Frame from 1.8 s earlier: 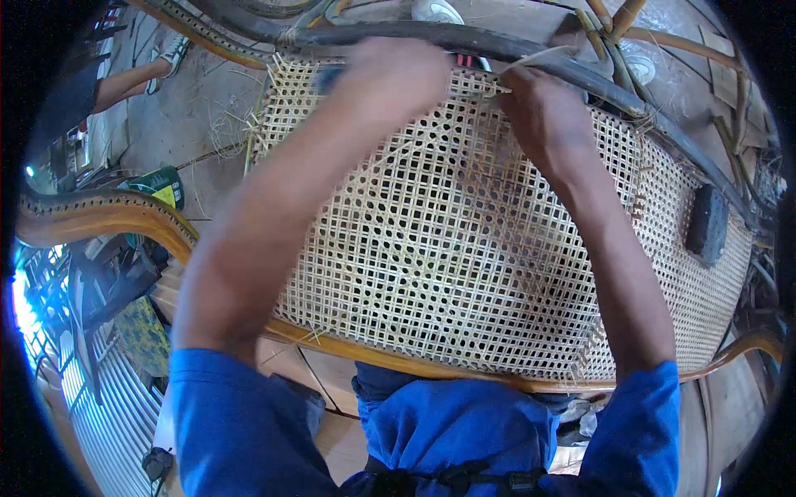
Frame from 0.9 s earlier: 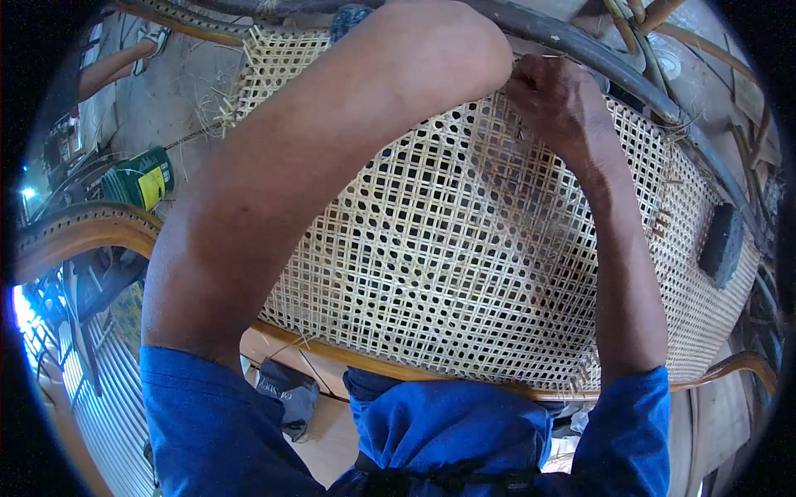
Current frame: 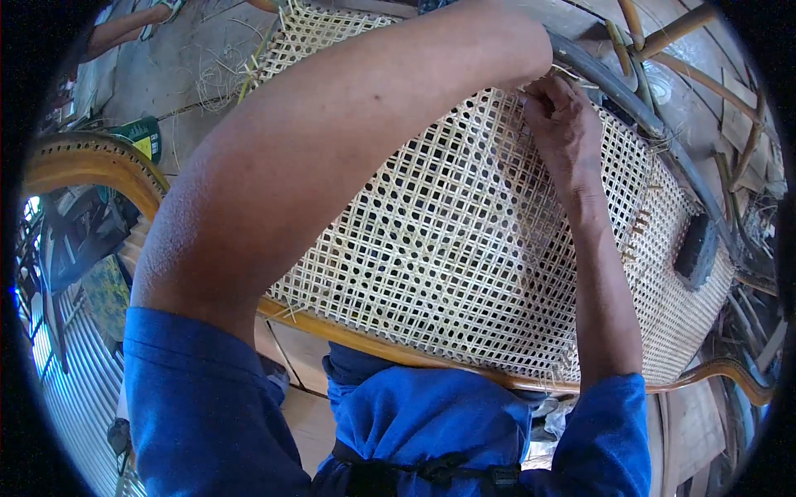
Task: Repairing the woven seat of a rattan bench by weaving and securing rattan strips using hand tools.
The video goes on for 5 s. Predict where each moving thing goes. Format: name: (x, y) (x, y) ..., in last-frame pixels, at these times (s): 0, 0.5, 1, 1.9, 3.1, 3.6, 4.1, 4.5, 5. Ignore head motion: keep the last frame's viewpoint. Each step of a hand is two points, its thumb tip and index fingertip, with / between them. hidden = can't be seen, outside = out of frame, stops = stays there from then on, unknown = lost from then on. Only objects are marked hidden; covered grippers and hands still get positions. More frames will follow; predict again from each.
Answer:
knife with dark wrapped handle: (435, 5) (440, 31) (427, 38) (336, 96) (405, 28) (360, 40) (403, 82) (434, 94) (422, 92)
long thin rattan strip: (553, 72) (528, 72) (523, 76) (475, 86) (531, 50) (505, 74) (539, 75) (527, 70) (497, 85)
left hand: (510, 66)/(517, 64) (475, 64)/(468, 69) (465, 71)/(457, 74) (419, 84)/(377, 88) (478, 71)/(475, 66) (438, 59)/(414, 56) (428, 88)/(393, 79) (489, 82)/(486, 87) (467, 98)/(446, 106)
right hand: (532, 101)/(533, 91) (527, 99)/(533, 92) (521, 92)/(527, 89) (519, 61)/(500, 45) (516, 89)/(514, 92) (504, 79)/(513, 66) (586, 102)/(580, 122) (535, 113)/(545, 98) (552, 73)/(554, 74)

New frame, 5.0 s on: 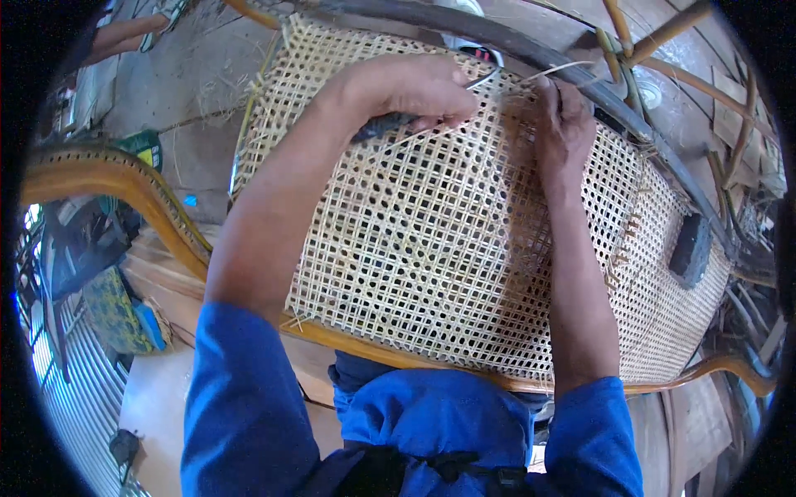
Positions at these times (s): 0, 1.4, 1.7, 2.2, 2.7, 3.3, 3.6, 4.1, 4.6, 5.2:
knife with dark wrapped handle: (420, 109) (415, 114) (402, 120) (314, 163) (236, 257) (209, 274) (150, 280) (284, 338) (390, 367) (614, 167)
large metal scissors: hidden hidden hidden hidden hidden hidden hidden hidden (507, 413) (536, 446)
long thin rattan strip: (491, 99) (505, 93) (499, 101) (429, 130) (380, 157) (320, 188) (195, 208) hidden hidden (695, 138)
left hand: (463, 114)/(444, 122) (459, 119)/(431, 127) (442, 118)/(420, 128) (326, 175)/(308, 181) (251, 264)/(239, 262) (230, 252)/(234, 253) (176, 241)/(176, 234) (304, 323)/(297, 322) (422, 367)/(404, 358) (666, 152)/(648, 161)
right hand: (543, 85)/(545, 86) (538, 87)/(538, 74) (541, 93)/(544, 75) (541, 93)/(550, 72) (524, 101)/(519, 89) (631, 210)/(624, 195) (639, 394)/(637, 386) (523, 404)/(523, 396) (497, 408)/(495, 405) (536, 449)/(539, 428)

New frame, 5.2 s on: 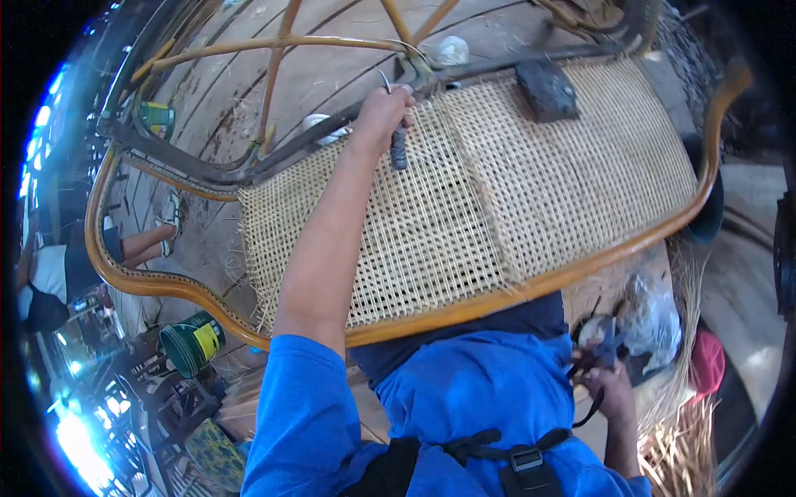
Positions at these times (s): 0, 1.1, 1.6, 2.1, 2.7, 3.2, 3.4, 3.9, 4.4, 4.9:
knife with dark wrapped handle: (396, 127) (418, 129) (389, 123) (391, 112) (332, 349) (384, 379) (357, 384) (352, 380) (329, 389) (279, 377)
large metal scissors: (597, 367) (534, 184) (458, 190) (430, 134) (590, 338) hidden hidden hidden hidden hidden
long thin rattan strip: (410, 56) (428, 88) (416, 91) (415, 88) (421, 205) (423, 324) (421, 332) (435, 320) (384, 344) (355, 238)
left hand: (407, 85)/(412, 100) (427, 93)/(429, 100) (388, 88)/(392, 91) (392, 72)/(399, 80) (339, 325)/(344, 336) (404, 361)/(406, 356) (380, 376)/(384, 376) (379, 368)/(375, 372) (352, 371)/(349, 376) (286, 349)/(287, 357)
right hand: (597, 369)/(588, 349) (534, 200)/(560, 209) (462, 129)/(451, 177) (444, 83)/(428, 114) (579, 361)/(585, 354) (447, 255)/(448, 265) (541, 188)/(537, 192) (558, 193)/(554, 191) (553, 181)/(550, 179) (440, 97)/(442, 98)

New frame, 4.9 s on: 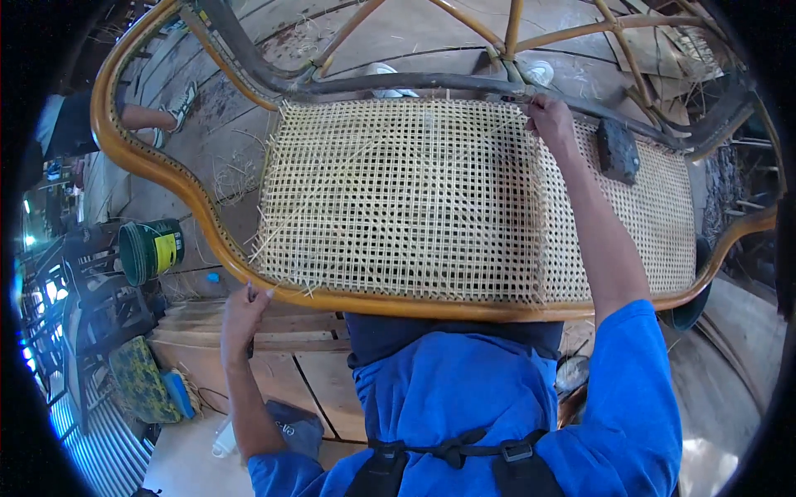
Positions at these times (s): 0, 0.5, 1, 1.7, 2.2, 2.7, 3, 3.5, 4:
knife with dark wrapped handle: (250, 321) (261, 297) (358, 331) (543, 170) (504, 218) (446, 285) (407, 325) (340, 310) (474, 236)
dark stone block: (617, 150) (617, 150) (617, 150) (575, 175) (569, 170) (630, 188) stops
long thin rattan strip: (398, 199) (401, 192) hidden hidden hidden hidden (463, 280) (484, 240) (511, 228)
left hand: (269, 292)/(266, 301) (284, 279)/(272, 294) (384, 296)/(388, 293) (549, 182)/(539, 183) (126, 296)/(121, 279) (352, 289)/(356, 295) (426, 320)/(420, 317) (361, 303)/(360, 305) (492, 237)/(488, 233)
right hand: (525, 107)/(525, 108) (528, 100)/(531, 102) (628, 130)/(642, 130) (579, 197)/(590, 169) (573, 199)/(572, 179) (553, 230)/(561, 211) (497, 232)/(491, 234) (625, 157)/(620, 157) (524, 237)/(520, 225)

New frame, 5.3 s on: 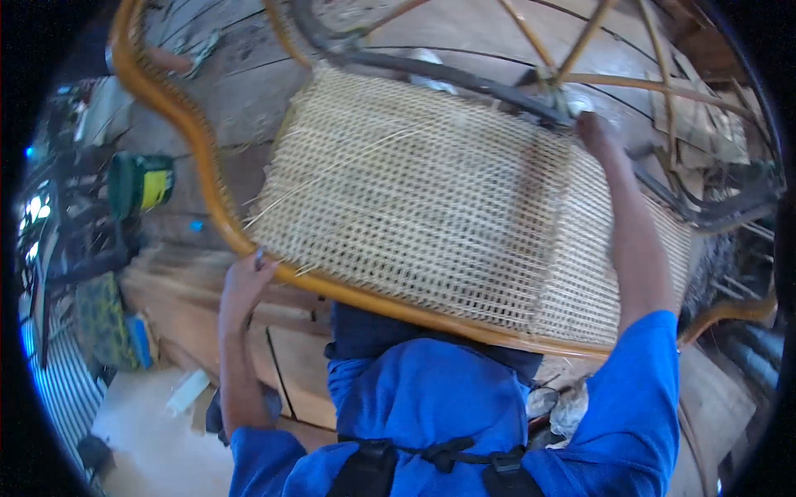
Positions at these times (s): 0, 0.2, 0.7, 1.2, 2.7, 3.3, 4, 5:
knife with dark wrapped handle: (255, 276) (254, 273) (550, 130) (529, 120) (532, 117) (511, 114) (500, 108) (456, 139)
long thin rattan strip: hidden hidden (574, 134) (559, 136) (555, 135) (603, 153) (612, 163) (527, 138)
left hand: (271, 264)/(265, 270) (268, 261)/(265, 268) (563, 139)/(545, 132) (525, 124)/(521, 124) (529, 121)/(524, 115) (529, 128)/(503, 122) (540, 137)/(534, 135) (495, 136)/(476, 137)
right hand: (577, 124)/(582, 121) (582, 129)/(585, 126) (565, 133)/(560, 125) (571, 143)/(569, 145) (562, 143)/(558, 137) (550, 129)/(547, 121) (562, 143)/(562, 144) (560, 141)/(552, 134)

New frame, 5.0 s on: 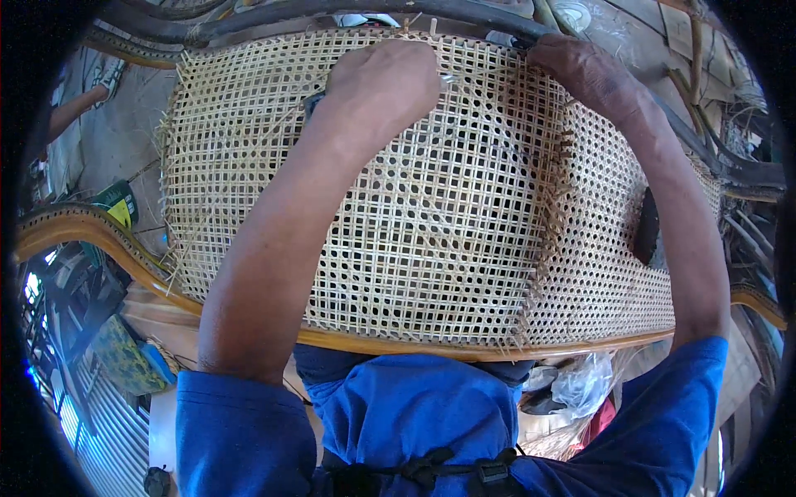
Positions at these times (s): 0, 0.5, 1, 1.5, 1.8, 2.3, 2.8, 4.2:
knife with dark wrapped handle: (373, 94) (371, 94) (336, 98) (429, 23) (444, 51) (431, 61) (399, 89) (428, 30)
long thin rattan strip: (491, 68) (488, 67) (454, 69) (512, 67) (538, 68) (525, 68) (500, 54) (537, 74)
left hand: (436, 77)/(408, 82) (430, 77)/(406, 81) (420, 78)/(387, 81) (498, 62)/(492, 61) (501, 68)/(490, 71) (490, 68)/(477, 64) (459, 83)/(446, 84) (491, 58)/(484, 40)
right hand: (547, 66)/(533, 56) (548, 68)/(532, 56) (473, 68)/(470, 60) (536, 73)/(546, 73) (544, 77)/(553, 75) (528, 68)/(526, 57) (544, 64)/(525, 54) (529, 76)/(535, 75)

